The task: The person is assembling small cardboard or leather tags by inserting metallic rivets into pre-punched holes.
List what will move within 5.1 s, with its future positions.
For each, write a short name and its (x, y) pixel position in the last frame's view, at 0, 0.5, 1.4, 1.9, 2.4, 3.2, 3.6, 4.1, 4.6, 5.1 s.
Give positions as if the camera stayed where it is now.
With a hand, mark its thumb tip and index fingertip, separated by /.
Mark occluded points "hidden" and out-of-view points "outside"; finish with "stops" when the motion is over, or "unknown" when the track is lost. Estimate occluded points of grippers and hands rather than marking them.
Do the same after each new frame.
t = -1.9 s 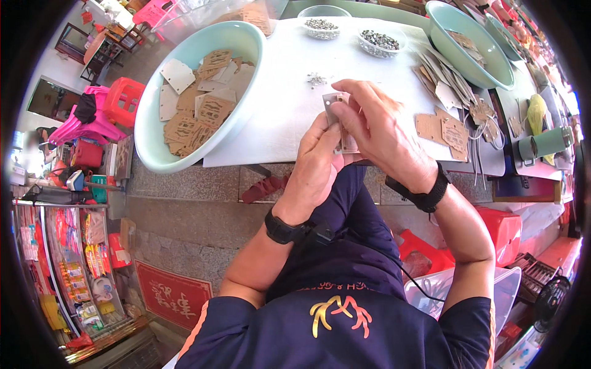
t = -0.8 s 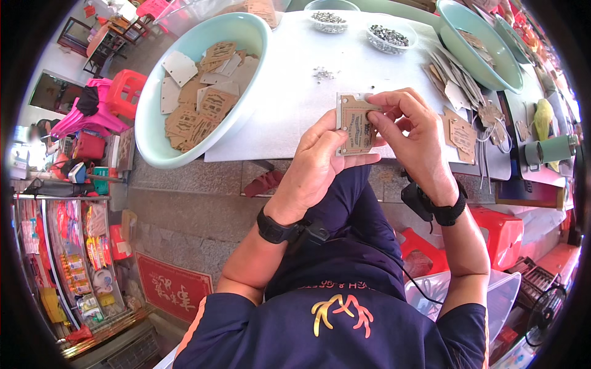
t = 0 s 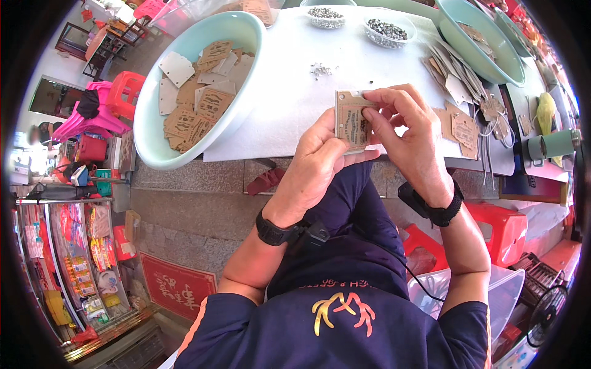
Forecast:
stack of brown and gray cardboard tags: (353, 121) (351, 121) (340, 109) (372, 140) (376, 143) (365, 135) (366, 133) (374, 137) (379, 140) (358, 130)
left hand: (348, 139)/(365, 106) (349, 138)/(365, 105) (342, 127)/(339, 82) (348, 125)/(359, 125) (356, 126)/(365, 127) (355, 125)/(355, 115) (342, 117)/(351, 111) (353, 118)/(370, 113) (362, 124)/(375, 119) (345, 116)/(349, 109)
right hand: (372, 113)/(370, 96) (371, 114)/(369, 97) (372, 129)/(364, 129) (401, 145)/(398, 143) (401, 150)/(400, 149) (389, 138)/(374, 139) (387, 133)/(374, 136) (399, 137)/(385, 143) (402, 138)/(386, 143) (382, 132)/(371, 139)

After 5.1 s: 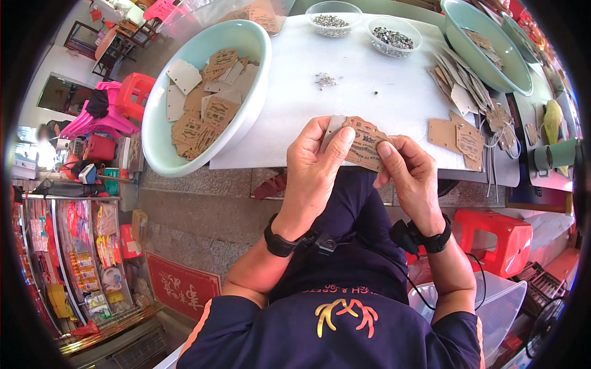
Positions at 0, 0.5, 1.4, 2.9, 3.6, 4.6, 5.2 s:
stack of brown and gray cardboard tags: (360, 143) (343, 141) (326, 145) (342, 127) stops
clear plastic bowl of dark rivets: (394, 38) (394, 38) (394, 38) (406, 54) (412, 53) (412, 56) (409, 51)
left hand: (347, 130)/(352, 121) (328, 132)/(331, 121) (311, 136)/(316, 126) (330, 113)/(334, 108) stops
right hand: (384, 146)/(374, 151) (366, 141)/(355, 145) (350, 75)/(351, 73) (432, 43)/(427, 38) (438, 43)/(434, 37) stops

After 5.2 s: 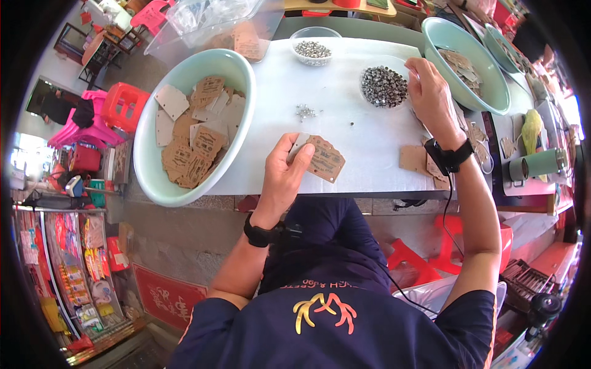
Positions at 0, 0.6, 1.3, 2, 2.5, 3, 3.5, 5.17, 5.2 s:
clear plastic bowl of dark rivets: (386, 81) (384, 82) (392, 80) (392, 76) (399, 65) (384, 67) stops
right hand: (414, 76)/(411, 65) (411, 79)/(406, 66) (416, 74)/(413, 61) (417, 73)/(415, 60) (418, 70)/(417, 67) (406, 67)/(411, 64) (334, 113)/(337, 116) (347, 128)/(350, 127) (346, 128)/(349, 127)

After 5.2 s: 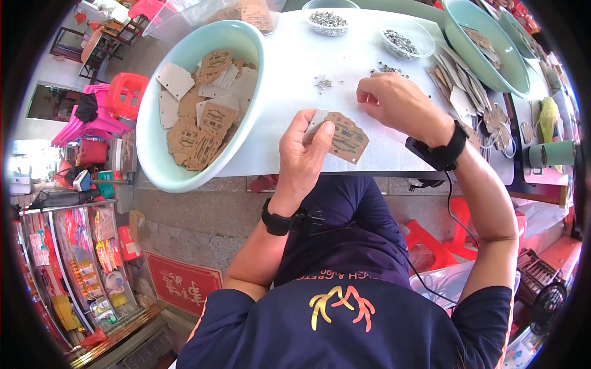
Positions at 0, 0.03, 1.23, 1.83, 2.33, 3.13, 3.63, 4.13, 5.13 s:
stack of brown and gray cardboard tags: (343, 136) (343, 135) (351, 138) (366, 151) (369, 151) (365, 150) (362, 146) (356, 139) (352, 156)
left hand: (329, 125)/(328, 113) (329, 125)/(328, 113) (344, 129)/(343, 118) (358, 137)/(353, 125) (364, 136)/(358, 125) (363, 138)/(357, 126) (360, 134)/(353, 123) (353, 127)/(348, 115) (346, 140)/(346, 128)
right hand: (369, 102)/(372, 101) (369, 102)/(371, 101) (359, 109)/(359, 117) (367, 122)/(362, 132) (378, 125)/(374, 130) (375, 128)/(371, 131) (374, 132)/(369, 127) (367, 126)/(361, 120) (365, 143)/(363, 141)

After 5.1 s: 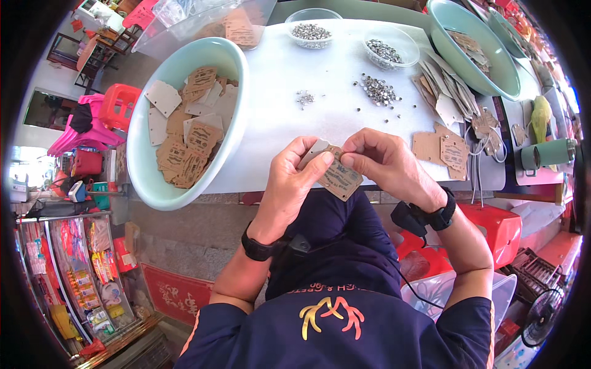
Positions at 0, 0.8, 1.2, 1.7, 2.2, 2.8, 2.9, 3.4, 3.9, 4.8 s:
stack of brown and gray cardboard tags: (335, 172) (326, 165) (326, 164) (328, 165) (327, 157) (326, 151) (325, 151) (327, 151) (328, 153) (330, 156)
left hand: (329, 155)/(329, 143) (317, 150)/(322, 148) (318, 149)/(323, 144) (322, 150)/(326, 145) (319, 146)/(319, 141) (325, 142)/(323, 135) (324, 143)/(323, 135) (325, 144)/(323, 136) (328, 149)/(324, 140) (318, 143)/(315, 137)
right hand: (348, 158)/(346, 156) (370, 107)/(371, 104) (366, 103)/(369, 103) (367, 109)/(371, 107) (355, 118)/(359, 114) (340, 142)/(341, 136) (338, 143)/(340, 136) (338, 143)/(340, 137) (338, 144)/(335, 132) (345, 135)/(337, 131)

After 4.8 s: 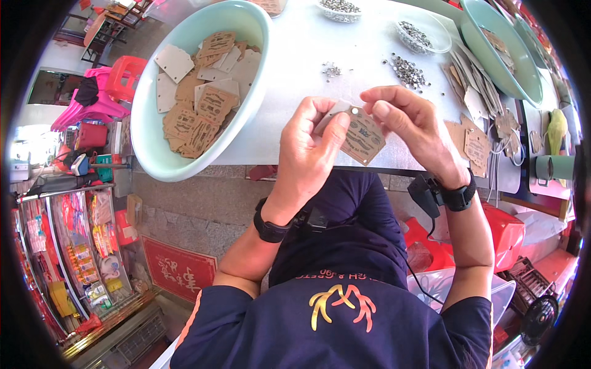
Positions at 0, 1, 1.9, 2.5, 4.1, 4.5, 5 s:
stack of brown and gray cardboard tags: (356, 132) (325, 127) (329, 128) (324, 147) (357, 125) (363, 131) (364, 133)
small metal rivet cap: (355, 111) (317, 103) (325, 103) (320, 126) (361, 100) (372, 107) (373, 112)
left hand: (344, 117)/(341, 110) (330, 126)/(334, 109) (333, 129)/(339, 109) (324, 149)/(334, 132) (364, 127)/(372, 112) (372, 134)/(381, 120) (374, 139)/(382, 121)
right hand: (375, 111)/(365, 107) (370, 95)/(368, 101) (370, 73)/(373, 74) (382, 93)/(382, 91) (386, 118)/(378, 126) (394, 125)/(382, 132) (391, 131)/(383, 135)

